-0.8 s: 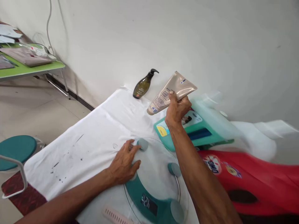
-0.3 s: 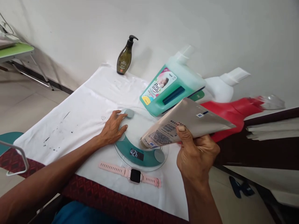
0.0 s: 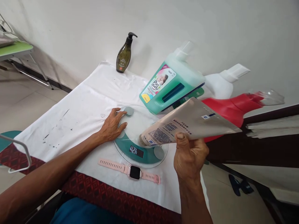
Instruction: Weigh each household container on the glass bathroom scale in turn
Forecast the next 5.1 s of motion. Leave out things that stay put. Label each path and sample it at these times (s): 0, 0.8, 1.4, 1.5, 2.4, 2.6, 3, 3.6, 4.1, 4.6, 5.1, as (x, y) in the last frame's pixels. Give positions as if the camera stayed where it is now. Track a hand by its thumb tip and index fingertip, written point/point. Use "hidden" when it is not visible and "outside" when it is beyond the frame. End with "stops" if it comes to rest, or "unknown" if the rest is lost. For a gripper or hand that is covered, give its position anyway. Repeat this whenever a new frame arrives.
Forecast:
beige squeeze tube: (185, 124) (194, 127) (194, 127) (194, 127) (237, 139) (221, 140) (220, 140) (222, 131) stops
dark olive pump bottle: (124, 56) (124, 56) (124, 56) (124, 56) (124, 56) (124, 56) (124, 56) (124, 56) (123, 58) (126, 63) (169, 116)
right hand: (178, 132)/(177, 126) (182, 138)/(176, 142) (178, 139)/(175, 143) (180, 139)/(176, 141) (198, 135)/(205, 136) (195, 134)/(200, 137) (191, 133)/(213, 139) (157, 82)/(171, 71) (121, 42)/(128, 43) (128, 46)/(133, 49) (179, 97)/(180, 98)

